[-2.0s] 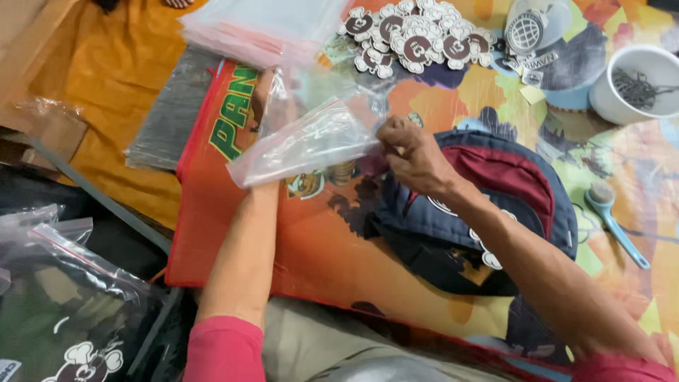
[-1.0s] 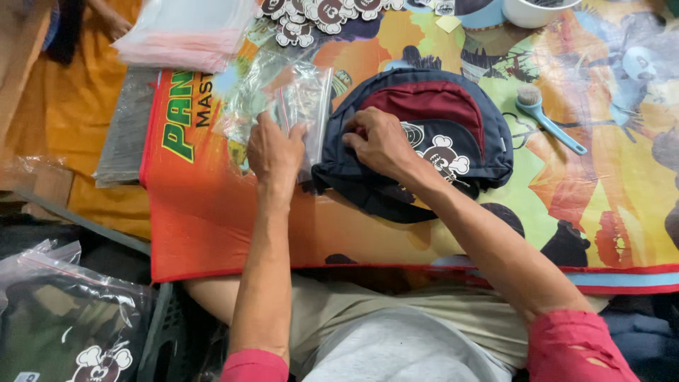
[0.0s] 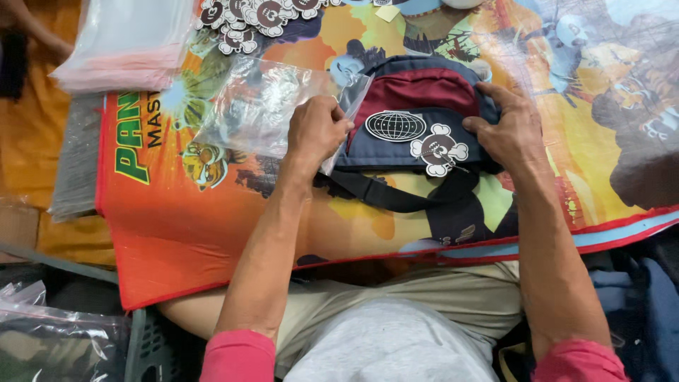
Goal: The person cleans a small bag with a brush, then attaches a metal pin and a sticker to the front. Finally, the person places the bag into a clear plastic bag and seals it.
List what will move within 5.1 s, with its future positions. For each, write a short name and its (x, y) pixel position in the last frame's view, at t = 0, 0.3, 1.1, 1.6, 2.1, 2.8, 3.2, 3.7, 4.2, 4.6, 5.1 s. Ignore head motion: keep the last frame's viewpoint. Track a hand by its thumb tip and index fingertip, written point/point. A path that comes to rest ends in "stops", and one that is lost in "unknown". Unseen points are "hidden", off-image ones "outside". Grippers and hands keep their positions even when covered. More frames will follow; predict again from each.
narrow clear zip bag: (281, 111) (280, 115) (304, 113) (198, 54) (129, 22) (126, 24) (128, 18) (147, 42) (170, 48) (184, 53) (152, 42)
large clear zip bag: hidden hidden hidden hidden hidden hidden (130, 23) (157, 52) (179, 69) (191, 74) (228, 165)
left hand: (348, 127)/(344, 125) (349, 122)/(345, 119) (288, 177)/(295, 176) (166, 129)/(173, 118) (113, 83)/(119, 71) (170, 56)/(154, 35) (170, 53)/(160, 42) (165, 60)/(163, 61) (210, 71)/(204, 54) (201, 72)/(200, 59) (152, 21)/(155, 21)
right hand: (464, 122)/(476, 84) (464, 123)/(479, 86) (343, 90)/(357, 65) (260, 32)/(260, 13) (204, 29)/(209, 11) (217, 74)/(216, 75) (178, 60)/(179, 56) (204, 89)/(194, 77) (223, 99)/(212, 102) (242, 130)/(236, 141) (290, 229)/(297, 237)

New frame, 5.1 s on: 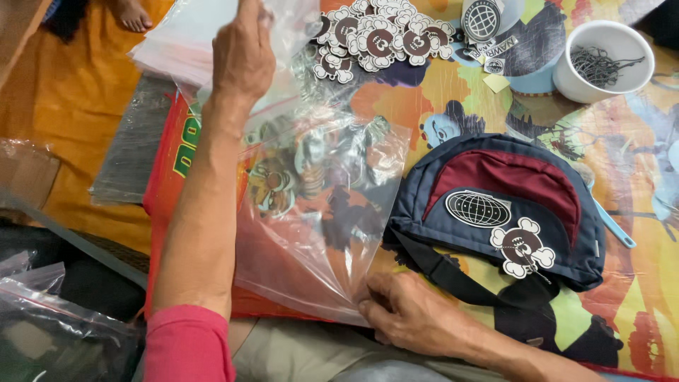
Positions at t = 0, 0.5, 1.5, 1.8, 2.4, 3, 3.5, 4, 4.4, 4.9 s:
narrow clear zip bag: (265, 58) (274, 75) (288, 104) stops
large clear zip bag: (313, 212) (315, 216) (353, 182) (353, 164) (313, 183) (324, 195) (300, 180) (307, 179) stops
right hand: (367, 303)/(372, 315) (374, 304)/(384, 317) (453, 173)/(478, 147) (465, 133)/(472, 125) (420, 257)/(405, 253) (398, 255)/(384, 247) (427, 199)/(427, 192) (393, 185)/(408, 173) (398, 163)/(399, 166) (420, 172)/(417, 165)

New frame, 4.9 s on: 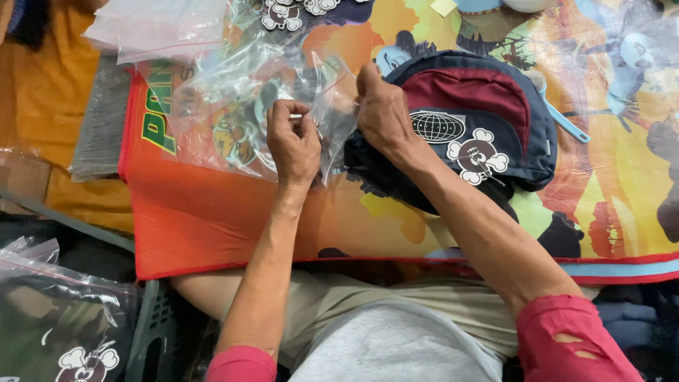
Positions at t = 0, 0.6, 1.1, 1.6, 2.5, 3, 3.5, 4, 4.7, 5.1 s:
navy and maroon waist bag: (456, 121) (456, 121) (456, 121) (465, 122) (471, 112) (470, 130) (444, 122) (445, 134) (414, 128) (400, 127)
large clear zip bag: (260, 115) (264, 112) (275, 107) (279, 105) (278, 105) (277, 106) (277, 104) (272, 104) (282, 102) (275, 105)
left hand: (303, 118)/(305, 114) (329, 136)/(328, 95) (325, 128)/(317, 72) (355, 137)/(335, 81) (339, 160)/(344, 87) (368, 152)/(356, 84) (363, 157)/(371, 90) (361, 158)/(367, 87) (355, 150)/(375, 83) (349, 146)/(367, 94)
right hand: (372, 99)/(366, 90) (339, 131)/(350, 60) (356, 138)/(348, 93) (400, 181)/(394, 165) (430, 120)/(452, 30) (468, 109)/(463, 52) (420, 102)/(398, 58) (380, 174)/(381, 82) (381, 121)/(376, 72) (428, 115)/(441, 77)

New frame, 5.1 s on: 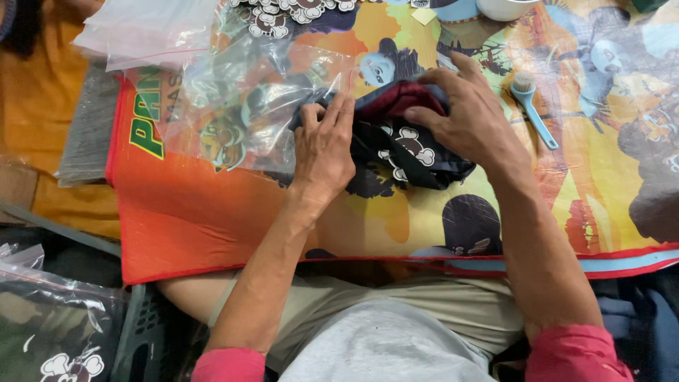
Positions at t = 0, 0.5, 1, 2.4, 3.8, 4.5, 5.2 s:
navy and maroon waist bag: (382, 129) (343, 117) (323, 118) (324, 107) (308, 102) (308, 110) (310, 103)
large clear zip bag: (260, 109) (268, 115) (279, 117) (330, 107) (313, 104) (317, 110) (320, 108)
left hand: (333, 149)/(349, 98) (346, 152)/(366, 100) (359, 150)/(385, 107) (407, 149)/(416, 139) (265, 130)/(196, 101) (334, 150)/(332, 136) (387, 172)/(401, 150)
right hand: (406, 118)/(418, 81) (399, 132)/(415, 88) (382, 123)/(394, 102) (391, 112)/(415, 113) (409, 112)/(400, 115) (390, 166)/(412, 133) (431, 77)/(435, 81)

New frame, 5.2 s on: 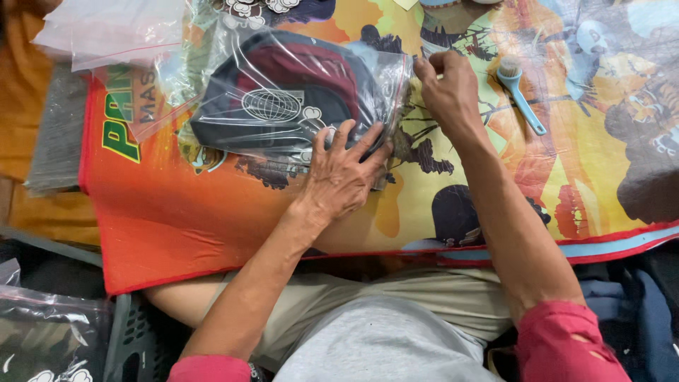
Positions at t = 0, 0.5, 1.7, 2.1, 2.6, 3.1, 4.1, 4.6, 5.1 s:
navy and maroon waist bag: (292, 98) (296, 99) (309, 119) stops
large clear zip bag: (302, 103) (302, 105) (311, 117) stops
left hand: (374, 167)/(388, 143) (392, 101)/(391, 66) (396, 49)/(400, 49) (405, 46)/(403, 47) (400, 46)/(388, 45) (402, 41)/(397, 50) (402, 42)/(400, 47) (402, 47)/(397, 34) (398, 49)/(393, 43)
right hand: (416, 66)/(420, 70) (398, 58)/(404, 56) (399, 45)/(402, 53) (399, 52)/(399, 61) (398, 59)/(400, 66) (398, 67)/(411, 55) (405, 58)/(417, 46) (403, 58)/(417, 50) (404, 54)/(423, 43)

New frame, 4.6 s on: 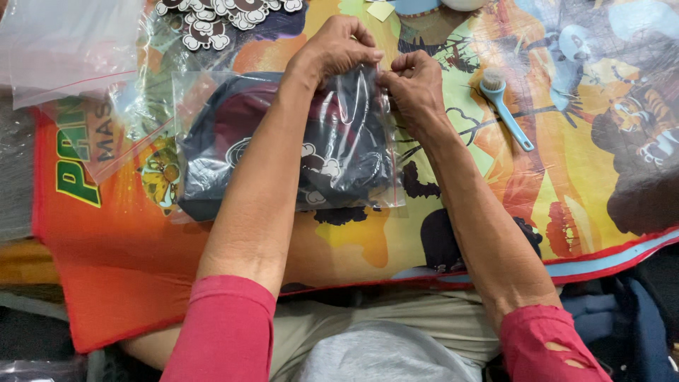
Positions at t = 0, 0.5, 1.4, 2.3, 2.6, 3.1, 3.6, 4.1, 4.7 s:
right hand: (379, 75)/(393, 65) (380, 70)/(399, 59) (378, 74)/(395, 64) (382, 86)/(400, 83) (383, 92)/(401, 88) (386, 105)/(407, 100) (387, 88)/(404, 85) (384, 106)/(401, 98) (387, 115)/(406, 118)

